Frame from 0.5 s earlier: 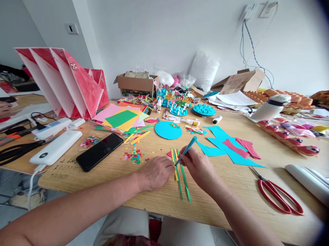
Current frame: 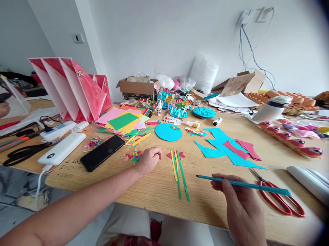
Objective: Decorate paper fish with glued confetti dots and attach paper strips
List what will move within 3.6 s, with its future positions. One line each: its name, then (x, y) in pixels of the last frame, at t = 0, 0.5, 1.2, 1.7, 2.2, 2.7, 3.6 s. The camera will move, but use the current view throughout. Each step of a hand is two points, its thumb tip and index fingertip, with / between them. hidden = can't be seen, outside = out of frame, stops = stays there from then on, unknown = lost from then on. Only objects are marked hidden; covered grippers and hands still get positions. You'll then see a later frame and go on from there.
blue pen-like craft tool: (243, 184) (225, 170) (188, 140) (184, 138) (183, 139) (186, 138) (183, 144)
left hand: (156, 157)/(160, 161) (165, 162)/(174, 164) (176, 174)/(180, 166) (177, 176)/(181, 168) (176, 177)/(181, 169) (177, 177)/(180, 169) (169, 149)/(177, 148)
right hand: (223, 181)/(220, 178) (211, 169)/(207, 167) (184, 146)/(183, 147) (181, 142)/(181, 144) (180, 143)/(180, 145) (181, 142)/(180, 143) (180, 147)/(179, 149)

